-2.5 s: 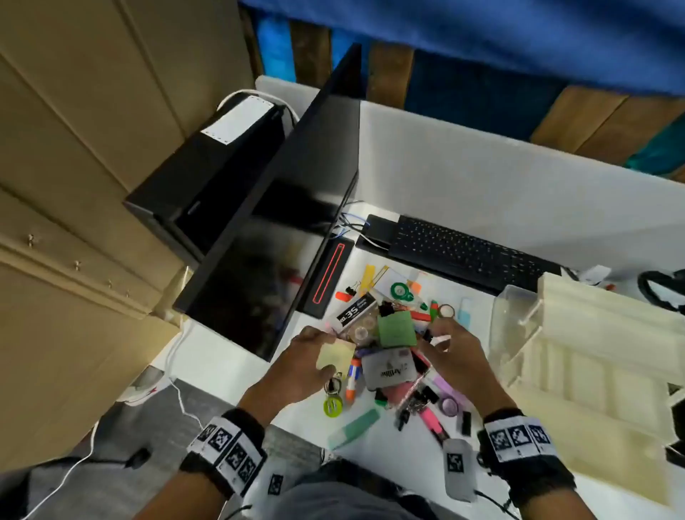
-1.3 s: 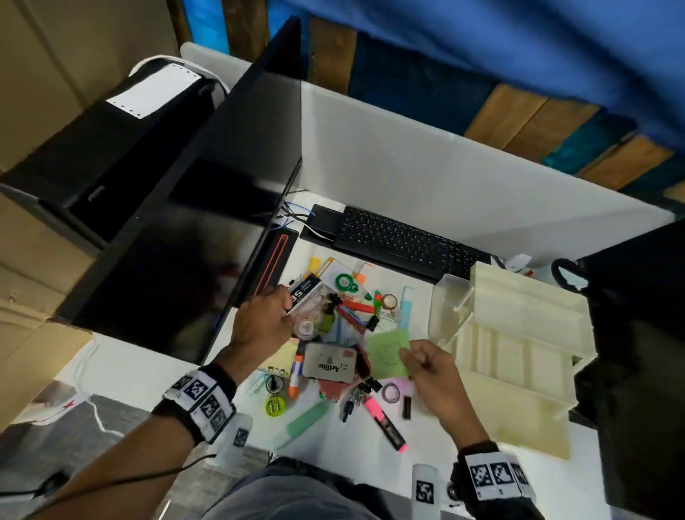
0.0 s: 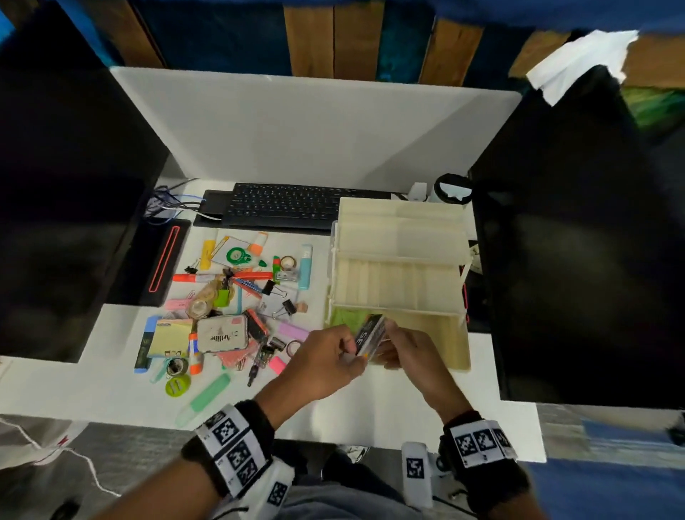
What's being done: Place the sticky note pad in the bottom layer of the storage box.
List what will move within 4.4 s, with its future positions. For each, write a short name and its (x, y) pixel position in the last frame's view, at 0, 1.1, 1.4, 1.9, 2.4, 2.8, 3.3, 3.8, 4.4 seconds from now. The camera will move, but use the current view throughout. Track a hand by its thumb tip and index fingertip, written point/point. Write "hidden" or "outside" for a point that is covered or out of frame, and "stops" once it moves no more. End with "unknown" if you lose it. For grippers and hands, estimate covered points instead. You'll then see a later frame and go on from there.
black and white No. 35 staple box: (370, 337) (380, 319) (381, 330) stops
Artline stamp pad tin: (223, 333) (234, 333) (232, 332) (230, 329) (250, 313) (303, 329) (419, 340) (416, 331) (417, 325)
pink sticky note pack: (240, 354) (240, 354) (240, 354) hidden hidden hidden (315, 330) (363, 342) hidden
left hand: (365, 360)/(351, 358) (230, 355)/(231, 326) (202, 354)/(214, 319) (213, 352)/(210, 320) (228, 356)/(229, 321) (240, 328)/(232, 306) (300, 324)/(309, 324) (356, 343)/(367, 345) (378, 344)/(353, 309)
right hand: (386, 324)/(375, 346) (355, 341)/(374, 357) (271, 349)/(273, 352) (240, 339)/(259, 335) (241, 320)/(241, 314) (301, 333)/(298, 332) (430, 345)/(422, 350) (417, 331)/(424, 336) (399, 336)/(402, 318)

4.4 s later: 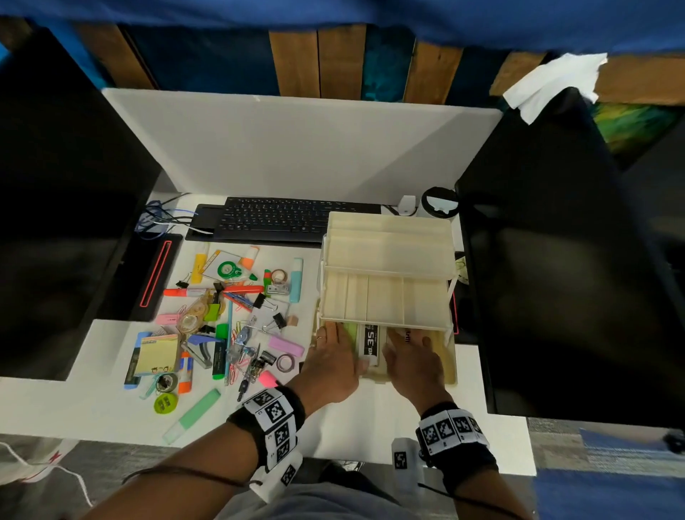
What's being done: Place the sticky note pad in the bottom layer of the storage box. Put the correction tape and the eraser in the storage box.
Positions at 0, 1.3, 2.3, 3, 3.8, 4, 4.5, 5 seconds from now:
yellow sticky note pad: (157, 354) (157, 354) (157, 354) (171, 347) (169, 342) (191, 338) (203, 335) (335, 358)
blue and black highlighter: (136, 359) (136, 359) (136, 359) hidden hidden (139, 347) (147, 338) (244, 326)
small blue staple packet: hidden hidden hidden hidden (151, 343) (167, 340) stops
left hand: (366, 358)/(342, 322) (365, 360)/(344, 325) (275, 359)/(281, 360) (177, 362)/(141, 340) (142, 345)/(137, 337) (152, 361)/(124, 354) (142, 352)/(133, 350) (232, 337)/(229, 345)
right hand: (388, 349)/(391, 330) (383, 360)/(400, 351) (303, 364)/(297, 361) (184, 352)/(189, 346) (171, 344)/(181, 343) (193, 340)/(204, 338) (214, 335)/(215, 330) (356, 360)/(349, 366)

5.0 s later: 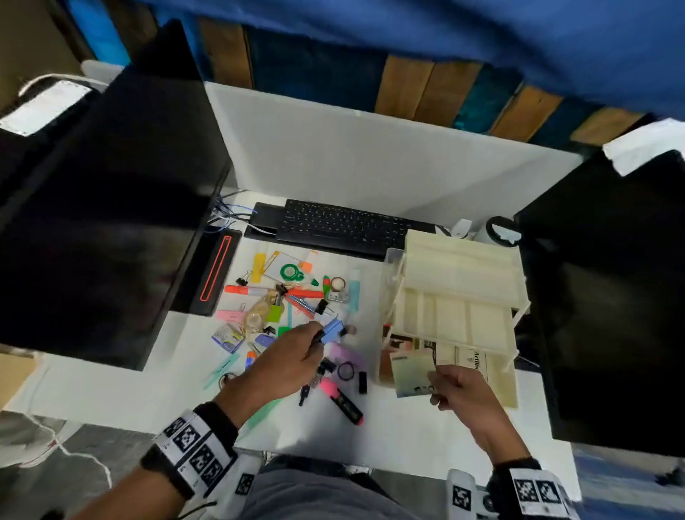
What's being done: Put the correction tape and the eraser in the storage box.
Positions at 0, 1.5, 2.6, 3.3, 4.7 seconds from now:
yellow sticky note pad: (413, 373) (400, 351) (400, 351) (400, 351) hidden
blue and black highlighter: (326, 333) (496, 335) (477, 323) stops
white note pad in clear wrap: (330, 321) (330, 321) (330, 321) (321, 316) (356, 347)
left hand: (319, 344)/(317, 351) (515, 366)/(510, 349) (266, 385)/(266, 373) (247, 372)/(253, 365) (273, 285)/(287, 258)
right hand: (432, 378)/(425, 383) (486, 350)/(483, 353) (382, 339)/(384, 341) (304, 333)/(325, 298) (359, 339)/(358, 334)

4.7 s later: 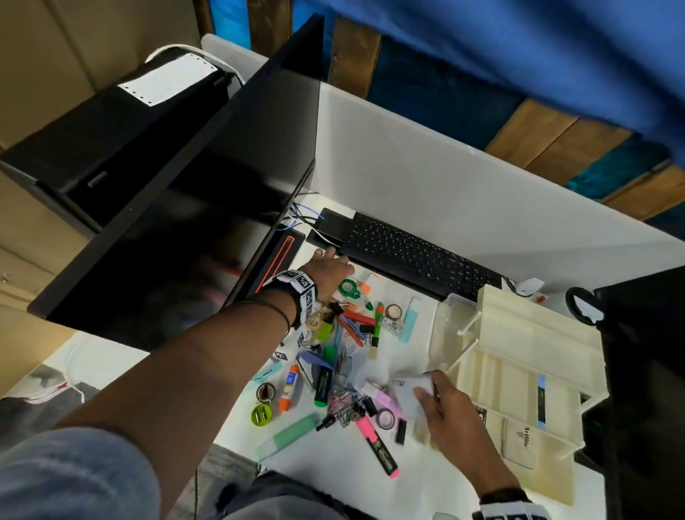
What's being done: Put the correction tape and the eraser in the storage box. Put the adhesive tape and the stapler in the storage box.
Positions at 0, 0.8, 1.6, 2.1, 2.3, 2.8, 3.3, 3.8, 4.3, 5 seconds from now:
white note pad in clear wrap: (412, 396) (434, 406) (485, 447) (457, 421) (453, 414) (448, 409) stops
white note pad with yellow edge: hidden hidden (492, 450) (466, 422) (465, 409) stops
lime green eraser: (324, 331) (324, 331) (324, 331) (324, 331) (324, 331) (324, 331) (324, 331) (324, 331) (320, 337) (337, 346)
clear beige correction tape dispenser: (315, 321) (315, 321) (315, 321) (315, 321) (315, 321) (315, 321) (315, 321) (320, 322) (294, 321) (286, 338)
left hand: (328, 300)/(347, 275) (317, 292)/(327, 293) (466, 464)/(471, 470) (432, 461)/(459, 453) (422, 468)/(436, 456) (415, 462)/(426, 452) (308, 396)/(314, 379) (318, 350)/(311, 332) (302, 332)/(290, 328) (289, 351)/(281, 337)
right hand: (419, 389)/(418, 383) (440, 396)/(437, 395) (504, 438)/(481, 432) (464, 417)/(469, 434) (457, 408)/(468, 435) (460, 415)/(461, 417) (459, 418)/(465, 437) (355, 379)/(356, 374) (316, 339)/(322, 327) (329, 361)/(342, 352)

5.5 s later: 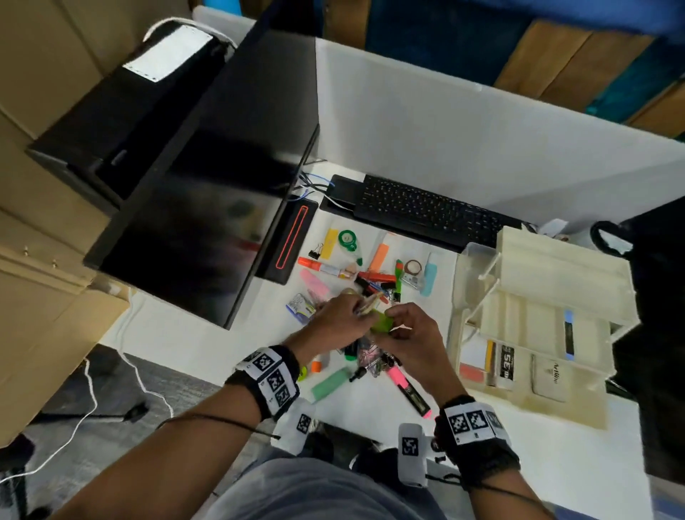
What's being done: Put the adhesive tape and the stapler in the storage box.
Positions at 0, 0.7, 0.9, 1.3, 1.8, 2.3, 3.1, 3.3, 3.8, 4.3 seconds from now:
lime green eraser: (382, 323) (496, 351) (488, 346) hidden hidden hidden hidden hidden (470, 328) (470, 328)
clear beige correction tape dispenser: (368, 305) (444, 342) (446, 345) (487, 364) (564, 393) (550, 384) stops
red stapler: (377, 279) (377, 279) (377, 279) (377, 279) (377, 279) (377, 279) (377, 279) (377, 279) (369, 283) (386, 303)
blue stapler: (337, 324) (337, 324) (337, 324) (337, 324) (337, 324) (337, 324) (337, 324) (337, 324) (337, 324) (366, 327)
left hand: (377, 314)/(363, 321) (449, 368)/(439, 344) (451, 370)/(444, 350) (482, 377)/(481, 369) (541, 420)/(545, 404) (477, 388)/(488, 381) (354, 333)/(364, 324) (344, 335)/(349, 332) (306, 349)/(319, 349) (320, 336)/(339, 321)
right hand: (373, 338)/(386, 320) (502, 370)/(503, 378) (488, 351)/(490, 359) (517, 365)/(503, 369) (577, 383)/(574, 402) (555, 386)/(554, 376) (482, 338)/(486, 342) (405, 294)/(408, 280) (373, 302)/(380, 285) (381, 305)/(388, 309)

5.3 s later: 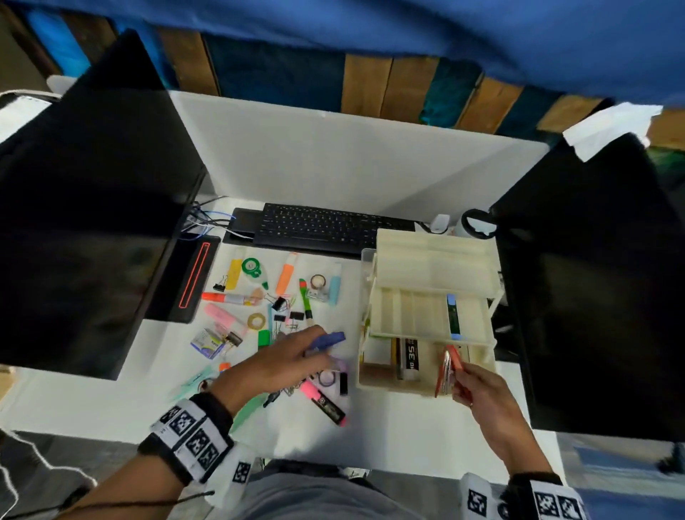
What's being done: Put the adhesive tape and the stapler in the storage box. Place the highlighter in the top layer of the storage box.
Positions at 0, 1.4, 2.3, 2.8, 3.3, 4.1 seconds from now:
red stapler: (447, 370) (439, 353) stops
blue stapler: (324, 342) (429, 369) (448, 363) (438, 357) (429, 352) (429, 352)
left hand: (337, 358)/(324, 357) (423, 376)/(431, 365) (330, 388)/(340, 377) (311, 377)/(319, 365) (242, 373)/(249, 362) (228, 344)/(237, 336)
right hand: (458, 375)/(447, 373) (442, 375)/(441, 362) (436, 348)/(441, 357) (424, 349)/(427, 355) (328, 382)/(327, 377) (325, 390)/(322, 377)

